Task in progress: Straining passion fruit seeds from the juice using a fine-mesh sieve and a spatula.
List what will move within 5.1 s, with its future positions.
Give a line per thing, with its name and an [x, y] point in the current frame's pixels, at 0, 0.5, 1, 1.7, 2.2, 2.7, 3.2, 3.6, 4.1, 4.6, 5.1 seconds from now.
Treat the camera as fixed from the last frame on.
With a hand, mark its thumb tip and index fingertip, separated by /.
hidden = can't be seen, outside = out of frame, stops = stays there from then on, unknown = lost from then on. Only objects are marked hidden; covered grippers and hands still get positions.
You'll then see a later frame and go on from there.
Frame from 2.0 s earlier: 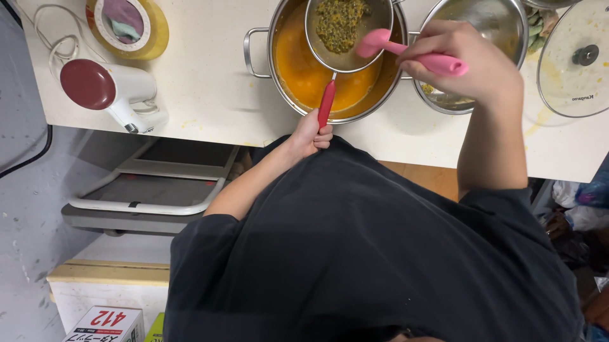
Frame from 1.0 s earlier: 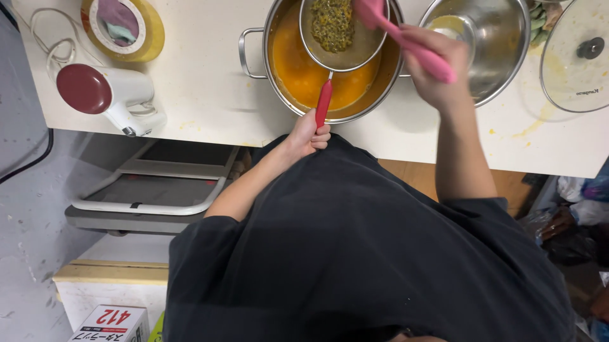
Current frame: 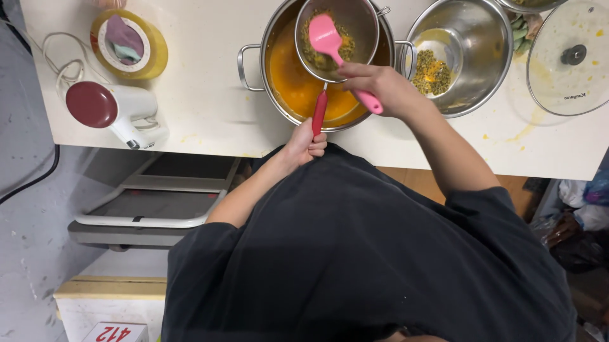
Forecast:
pink silicone spatula: [343, 65] [345, 61] [345, 64] [378, 41] [386, 30] [352, 58] [345, 65] [355, 55] [367, 66] [380, 54] [370, 73]
right hand: [360, 94]/[346, 83] [358, 84]/[349, 79] [359, 84]/[347, 79] [385, 50]/[378, 45] [411, 16]/[411, 13] [358, 61]/[355, 58] [357, 91]/[343, 80] [361, 78]/[352, 70] [379, 78]/[377, 74] [405, 64]/[396, 55] [385, 87]/[382, 76]

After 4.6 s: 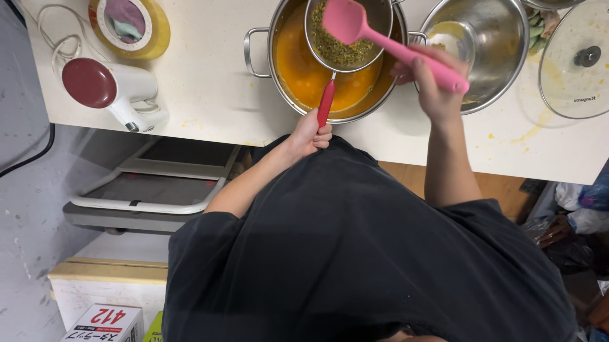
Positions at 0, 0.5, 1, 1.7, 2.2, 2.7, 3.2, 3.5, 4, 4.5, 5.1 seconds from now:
pink silicone spatula: [390, 46] [379, 64] [395, 48] [398, 36] [388, 31] [393, 26] [387, 48] [398, 43] [383, 29] [380, 33] [392, 30]
left hand: [321, 103]/[333, 108] [320, 103]/[334, 106] [320, 104]/[334, 104] [320, 103]/[333, 105] [319, 106]/[322, 117] [318, 104]/[333, 103] [320, 106]/[324, 115] [319, 103]/[331, 106] [319, 107]/[323, 118] [319, 106]/[322, 117] [319, 103]/[331, 109]
right hand: [415, 57]/[407, 47] [394, 80]/[391, 68] [423, 52]/[413, 45] [408, 31]/[400, 34] [413, 22]/[404, 26] [408, 31]/[400, 24] [404, 50]/[395, 44] [410, 49]/[405, 43] [401, 25]/[391, 25] [405, 31]/[397, 27] [401, 41]/[398, 29]

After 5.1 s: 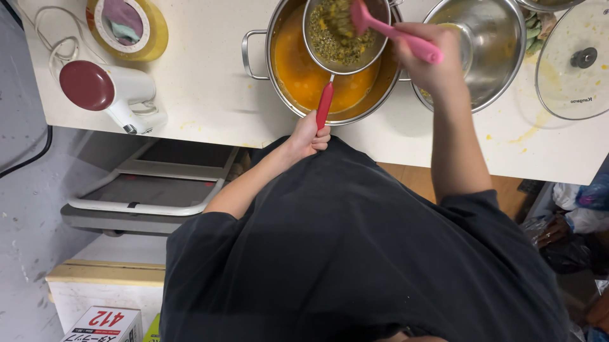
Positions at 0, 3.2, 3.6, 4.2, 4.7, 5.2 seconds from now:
pink silicone spatula: [392, 32] [376, 21] [384, 22] [394, 24] [396, 36] [356, 77]
left hand: [320, 105]/[331, 111] [319, 106]/[327, 113] [319, 111]/[320, 120] [321, 105]/[329, 113] [321, 108]/[327, 116] [321, 110]/[323, 119]
right hand: [402, 43]/[398, 31] [385, 28]/[377, 20] unknown

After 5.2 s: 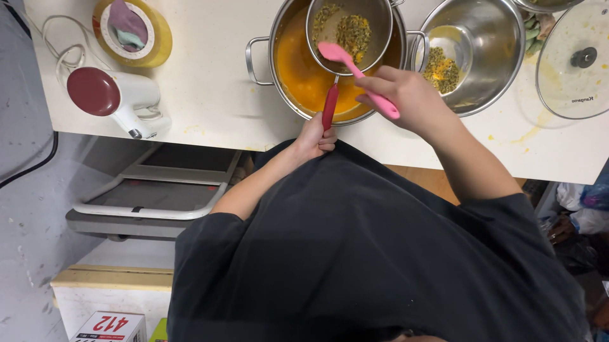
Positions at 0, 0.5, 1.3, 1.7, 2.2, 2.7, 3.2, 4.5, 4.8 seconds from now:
pink silicone spatula: [360, 77] [402, 18] [393, 28] [386, 40] [393, 31] [390, 26] [383, 33] [392, 21] [392, 30]
left hand: [325, 111]/[327, 121] [328, 108]/[332, 118] [324, 108]/[333, 115] [325, 110]/[330, 120] [325, 108]/[337, 112] [326, 111]/[330, 120] [325, 105]/[335, 114] [324, 108]/[338, 112] [326, 108]/[333, 117]
right hand: [364, 98]/[362, 80] [437, 4]/[430, 13] [414, 22]/[410, 22] [409, 31]/[404, 30] [412, 18]/[408, 20] [410, 17]/[407, 19] [401, 25]/[397, 27] [402, 10]/[399, 19] [402, 14]/[401, 23]

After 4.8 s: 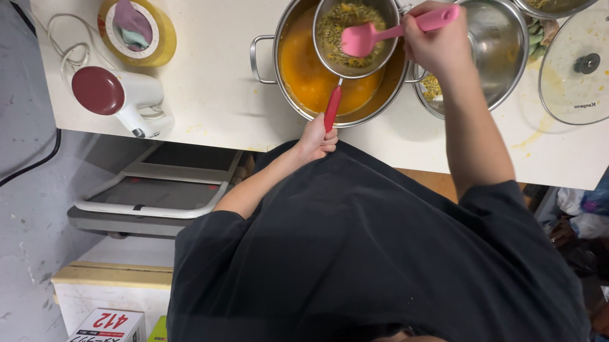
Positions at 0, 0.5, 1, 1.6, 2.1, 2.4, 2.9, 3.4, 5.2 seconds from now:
metal sieve with red handle: [355, 40] [353, 37] [353, 36] [351, 38] [351, 36] [351, 35] [364, 19] [361, 31] [315, 48]
pink silicone spatula: [394, 32] [398, 30] [368, 62] [410, 33] [394, 34] [383, 35] [397, 19] [418, 23] hidden
left hand: [326, 109]/[334, 118] [324, 107]/[335, 113] [327, 111]/[329, 120] [325, 106]/[335, 115] [324, 106]/[333, 114] [325, 106]/[334, 115] [334, 99]/[340, 108] [341, 95]/[347, 107] [302, 64]/[295, 96]
right hand: [405, 16]/[404, 25] [409, 20]/[405, 24] [373, 78]/[371, 69] [421, 27]/[417, 30] [405, 25]/[403, 25] [397, 25]/[393, 29] [422, 5]/[418, 4] [440, 11]/[438, 11] [460, 43]/[450, 44]

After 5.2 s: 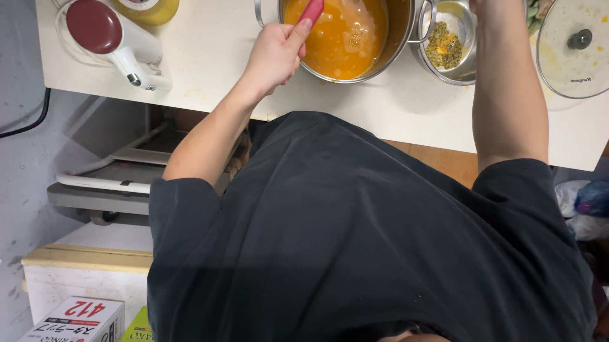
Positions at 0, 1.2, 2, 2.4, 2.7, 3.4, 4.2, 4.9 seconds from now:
metal sieve with red handle: [322, 3] [318, 7] [358, 7] [358, 0] [358, 1] [346, 2] outside [355, 6]
pink silicone spatula: hidden hidden hidden outside outside [395, 5] [379, 24] [400, 12]
left hand: [308, 20]/[299, 56] [304, 31]/[300, 65] [316, 57]/[312, 86] [314, 59]/[310, 86] [312, 68]/[308, 93] [312, 75]/[309, 99] [304, 58]/[300, 87] [320, 66]/[316, 91]
right hand: [463, 13]/[453, 15] [469, 14]/[464, 7] unknown

